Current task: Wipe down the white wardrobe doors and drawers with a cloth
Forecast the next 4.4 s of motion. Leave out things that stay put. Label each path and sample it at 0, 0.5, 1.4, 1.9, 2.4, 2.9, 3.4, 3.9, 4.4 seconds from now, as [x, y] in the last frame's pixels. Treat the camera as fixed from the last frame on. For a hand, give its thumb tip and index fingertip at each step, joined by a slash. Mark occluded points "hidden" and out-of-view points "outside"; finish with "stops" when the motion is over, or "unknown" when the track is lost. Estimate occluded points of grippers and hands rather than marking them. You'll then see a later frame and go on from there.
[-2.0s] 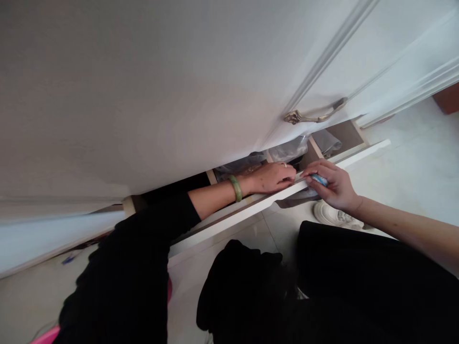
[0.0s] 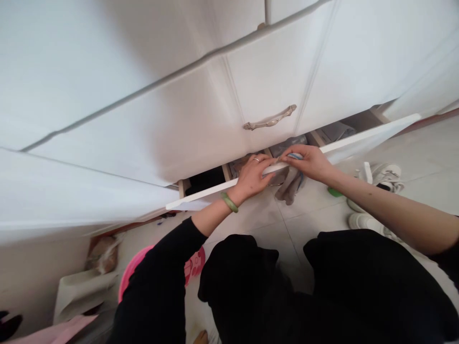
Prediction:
grey cloth with blue trim: [290, 182] [297, 188] [306, 185] [305, 187] [302, 179] [320, 197] [316, 184] [312, 198] [313, 182]
white drawer with dividers: [276, 166] [279, 164] [287, 160] [286, 161] [285, 162] [287, 156] stops
scrap of clear plastic film: hidden hidden hidden hidden hidden [298, 175] [302, 169] [294, 170] [302, 164]
left hand: [275, 174]/[277, 162] [271, 163]/[277, 173] [279, 160]/[288, 166] [282, 163]/[288, 166] [305, 200]/[306, 207] [298, 179]/[294, 169] [299, 174]/[303, 164] [291, 164]/[291, 159] [287, 166]/[290, 157]
right hand: [283, 158]/[282, 161] [286, 167]/[283, 170] [291, 161]/[283, 157] [289, 162]/[283, 158] [290, 160]/[283, 156] [301, 175]/[300, 178] [304, 161]/[309, 167] [298, 170]/[303, 174] [304, 163]/[310, 168]

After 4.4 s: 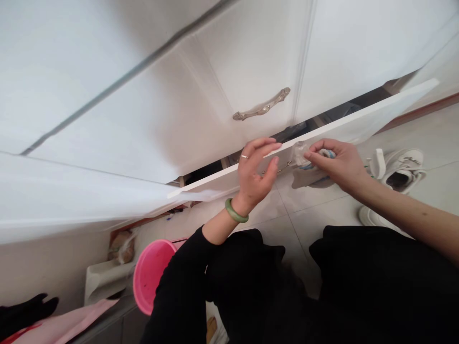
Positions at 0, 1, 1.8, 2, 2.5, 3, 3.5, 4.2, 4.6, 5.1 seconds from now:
grey cloth with blue trim: [313, 174] [311, 185] [292, 154] hidden hidden hidden [261, 183] [267, 161] [277, 154] [271, 163]
white drawer with dividers: [285, 147] [285, 147] [285, 147] [285, 147] [285, 147] [285, 147] [285, 147] [271, 154] stops
scrap of clear plastic film: [300, 155] [296, 166] [177, 208] [174, 233] [169, 269] hidden hidden hidden hidden hidden
left hand: [280, 158]/[284, 148] [297, 169]/[302, 161] [182, 203]/[181, 199] [146, 257]/[152, 255] [168, 269]/[168, 266] [196, 224]/[184, 205] [227, 172]/[238, 163] [256, 162]/[258, 156] [260, 165]/[260, 146] [259, 164]/[260, 148]
right hand: [302, 153]/[310, 158] [292, 159]/[304, 173] [292, 148]/[286, 134] unknown

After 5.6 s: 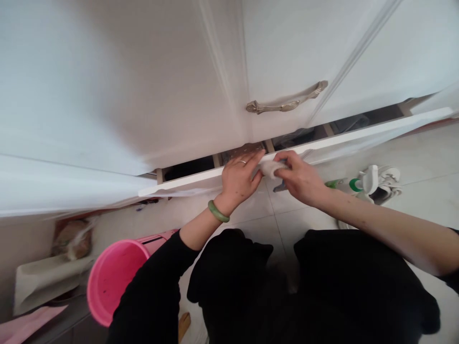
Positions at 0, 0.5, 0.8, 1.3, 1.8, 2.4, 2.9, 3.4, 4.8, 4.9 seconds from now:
grey cloth with blue trim: [273, 170] [297, 174] [304, 164] [299, 171] [298, 168] [308, 173] [303, 186] hidden [301, 175] [294, 177]
left hand: [260, 170]/[265, 152] [277, 157]/[277, 155] [276, 157]/[276, 159] [275, 158]/[279, 157] [274, 157]/[275, 152] [277, 157]/[277, 159] [283, 159]/[277, 163] [272, 166]/[272, 165] [258, 163]/[258, 167] [259, 162]/[259, 166]
right hand: [281, 176]/[270, 178] [297, 163]/[306, 160] [296, 164]/[307, 162] [296, 163]/[301, 160] [295, 163]/[297, 161] [311, 156]/[310, 161] [286, 161]/[298, 176] unknown

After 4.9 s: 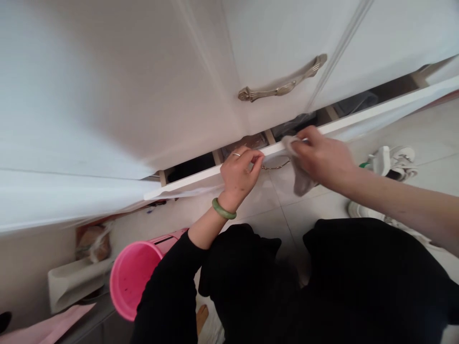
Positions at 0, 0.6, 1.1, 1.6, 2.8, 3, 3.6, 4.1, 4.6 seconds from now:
grey cloth with blue trim: [299, 166] [298, 168] [299, 164] [311, 160] [313, 155] stops
white drawer with dividers: [276, 150] [275, 150] [275, 150] [279, 148] [286, 144] stops
left hand: [261, 154]/[262, 158] [260, 156]/[262, 161] [258, 155]/[261, 161] [268, 152]/[266, 157] [273, 150]/[281, 147] stops
right hand: [304, 154]/[296, 147] [302, 158]/[293, 155] [304, 159]/[296, 154] [331, 148]/[320, 141] [325, 149]/[312, 139] stops

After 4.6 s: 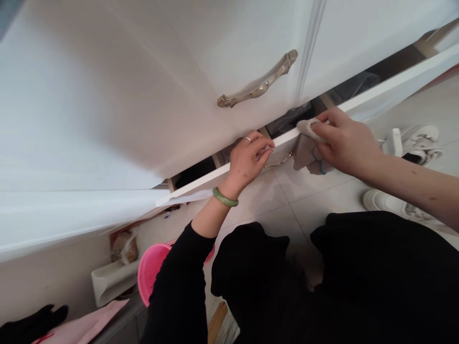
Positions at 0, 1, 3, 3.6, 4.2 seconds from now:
grey cloth with blue trim: [308, 148] hidden [304, 181] [295, 185] [310, 191]
white drawer with dividers: [280, 140] [278, 143] [274, 148] stops
left hand: [269, 148]/[273, 148] [272, 154]/[270, 158] [284, 162]/[282, 166] [283, 169]/[281, 175] [215, 212]/[221, 219]

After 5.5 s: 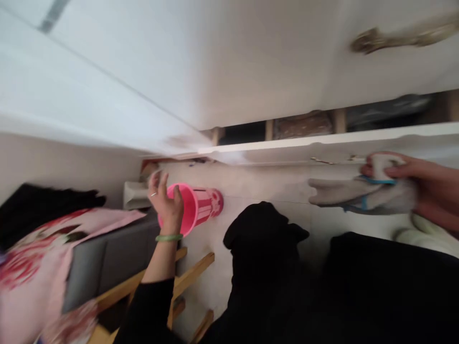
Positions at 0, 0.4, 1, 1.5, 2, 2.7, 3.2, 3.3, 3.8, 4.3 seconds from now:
grey cloth with blue trim: hidden [406, 133] [386, 127] [445, 110] [424, 115] [357, 154] [354, 129] [364, 132] [390, 127] [350, 139]
white drawer with dividers: [334, 142] [333, 141] [331, 140] [339, 137] [327, 145] [321, 144] [328, 139] [328, 138] [326, 135] [339, 133]
left hand: [179, 186]/[172, 174] [305, 146]/[307, 126] [305, 142]/[316, 121] [306, 137]/[321, 122] [313, 137]/[341, 116] [313, 136]/[336, 117] [320, 140]/[352, 107] [321, 140]/[350, 111] [325, 135]/[341, 108] [320, 139]/[352, 116]

